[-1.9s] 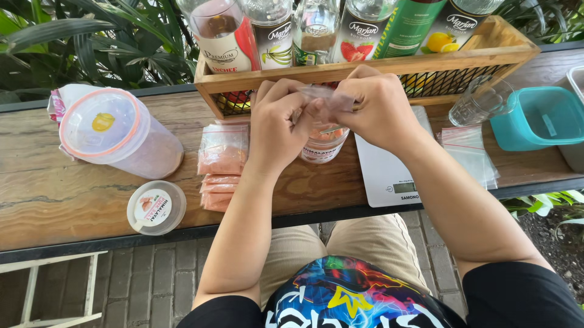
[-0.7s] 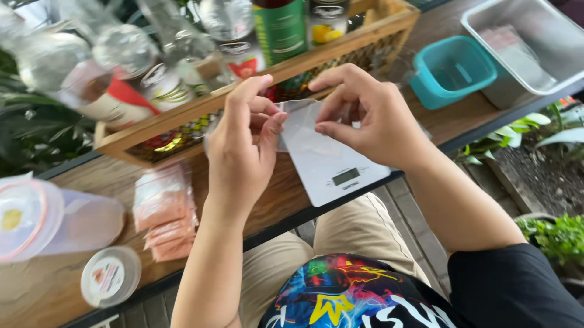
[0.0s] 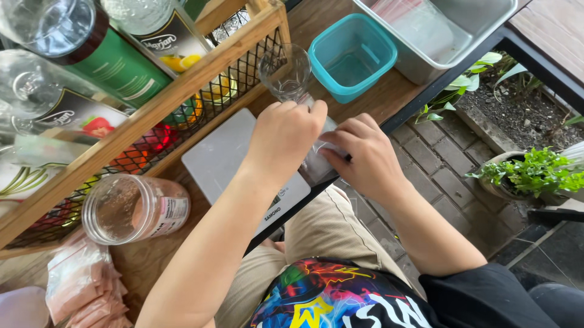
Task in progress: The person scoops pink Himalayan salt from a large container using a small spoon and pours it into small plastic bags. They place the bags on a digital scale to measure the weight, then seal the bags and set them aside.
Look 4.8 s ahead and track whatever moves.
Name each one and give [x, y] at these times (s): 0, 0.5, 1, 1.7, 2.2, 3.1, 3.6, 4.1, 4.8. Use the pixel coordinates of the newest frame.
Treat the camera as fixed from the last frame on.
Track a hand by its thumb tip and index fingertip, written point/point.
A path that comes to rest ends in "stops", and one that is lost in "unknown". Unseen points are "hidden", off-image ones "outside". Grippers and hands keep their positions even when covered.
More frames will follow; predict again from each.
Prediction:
empty clear zip bag: [319, 153] [323, 152] [302, 151] stops
small zip bag of pink salt: [78, 273] [78, 273] [78, 273] [82, 272] [53, 291] [229, 165] stops
left hand: [302, 117]/[308, 128] [297, 112]/[303, 120] [186, 323]/[190, 318] [70, 278]/[15, 295] [39, 312]/[41, 313] [231, 197]/[210, 177] [213, 218]/[184, 205] [173, 261]/[183, 265] [173, 259]/[182, 264]
right hand: [320, 148]/[322, 140] [323, 143]/[326, 133] [255, 296]/[258, 290] outside outside [253, 185]/[251, 166] [275, 162]/[281, 141] [370, 125]/[372, 137] [381, 115]/[374, 135]

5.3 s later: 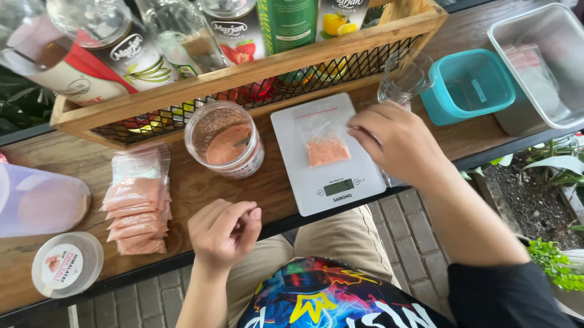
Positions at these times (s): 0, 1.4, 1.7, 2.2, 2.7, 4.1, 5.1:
small zip bag of pink salt: [323, 138] [327, 137] [330, 140] [341, 150] [337, 133] [356, 140] [308, 113]
left hand: [254, 208]/[255, 208] [252, 224]/[255, 227] [299, 213]/[296, 216] [347, 143]/[346, 157] [345, 135]/[343, 150] [347, 137]/[333, 147] [275, 85]/[266, 104]
right hand: [350, 128]/[351, 127] [335, 108]/[328, 111] [347, 114]/[335, 117] [345, 142]/[362, 124] [342, 139]/[374, 132] [370, 131]/[382, 132] [323, 121]/[327, 127]

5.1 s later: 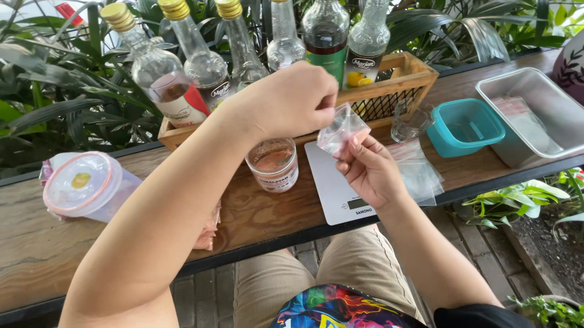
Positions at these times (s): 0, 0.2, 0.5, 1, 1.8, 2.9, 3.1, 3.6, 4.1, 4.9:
small zip bag of pink salt: [343, 131] [320, 131] [295, 124] [283, 128] [280, 134] [276, 132] [275, 132] [276, 128] [275, 132] [277, 125]
left hand: [323, 109]/[317, 121] [292, 129]/[286, 132] [258, 131]/[262, 130] [256, 137]/[257, 137] [257, 147]/[253, 147] [255, 146]/[251, 149] stops
right hand: [352, 143]/[355, 147] [335, 131]/[341, 137] [307, 130]/[314, 123] [298, 133]/[303, 122] [295, 130]/[296, 118] [290, 131]/[286, 121] [291, 131]/[290, 124] [299, 117]/[299, 116] [290, 143]/[286, 125] [283, 141]/[280, 126]

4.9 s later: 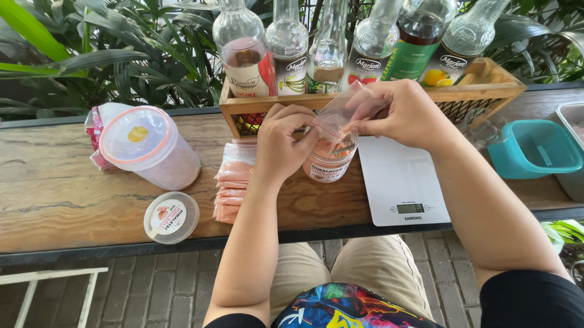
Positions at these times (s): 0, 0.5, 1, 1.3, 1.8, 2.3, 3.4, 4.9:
small zip bag of pink salt: [347, 111] [346, 108] [342, 107] [339, 101] [345, 104] [342, 102] [344, 103] [346, 116]
right hand: [350, 130]/[350, 113] [353, 129]/[349, 109] [350, 120]/[348, 103] [356, 114]/[354, 101] [358, 117]/[360, 103] [345, 127]/[349, 108] [347, 120]/[352, 105] [340, 132]/[341, 118]

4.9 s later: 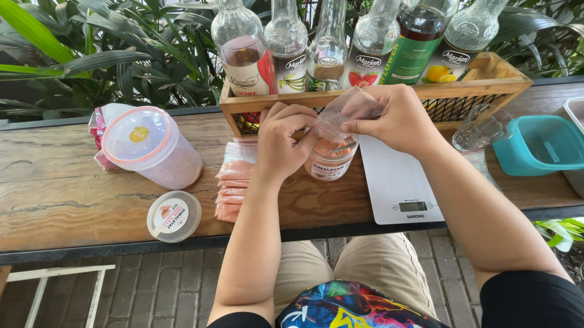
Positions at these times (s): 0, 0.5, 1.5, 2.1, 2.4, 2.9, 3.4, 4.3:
small zip bag of pink salt: [347, 113] [337, 111] [339, 122] [343, 117] [344, 116] [353, 109] [334, 96] [333, 100]
right hand: [341, 129]/[342, 115] [343, 113]/[345, 107] [335, 130]/[334, 116] [355, 115]/[350, 110] [352, 112]/[348, 99] [351, 128]/[356, 74] [346, 128]/[353, 82] [340, 124]/[346, 108]

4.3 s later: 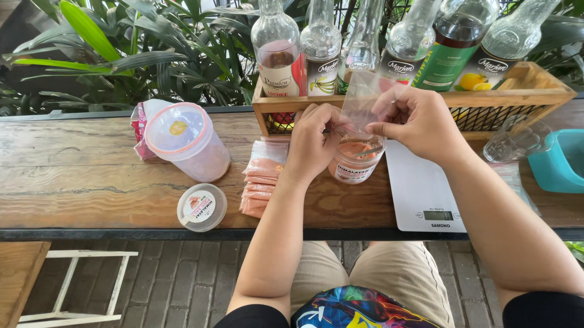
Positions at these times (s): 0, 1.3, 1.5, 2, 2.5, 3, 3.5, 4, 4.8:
small zip bag of pink salt: [363, 104] [379, 110] [378, 108] [373, 122] [373, 123] [472, 115] [520, 181] [509, 193] [498, 197]
left hand: [348, 124]/[342, 124] [345, 131]/[347, 131] [344, 130]/[344, 128] [342, 133]/[347, 128] [343, 125]/[346, 127] [443, 115]/[450, 81] [513, 169]/[514, 150] [492, 166]/[495, 162] [263, 155]/[243, 158]
right hand: [368, 128]/[376, 112] [372, 127]/[378, 121] [371, 119]/[370, 110] [374, 130]/[373, 101] [374, 127]/[377, 114] [481, 133]/[502, 111] [527, 198]/[542, 193] [507, 207]/[519, 203] [429, 248]/[432, 248]

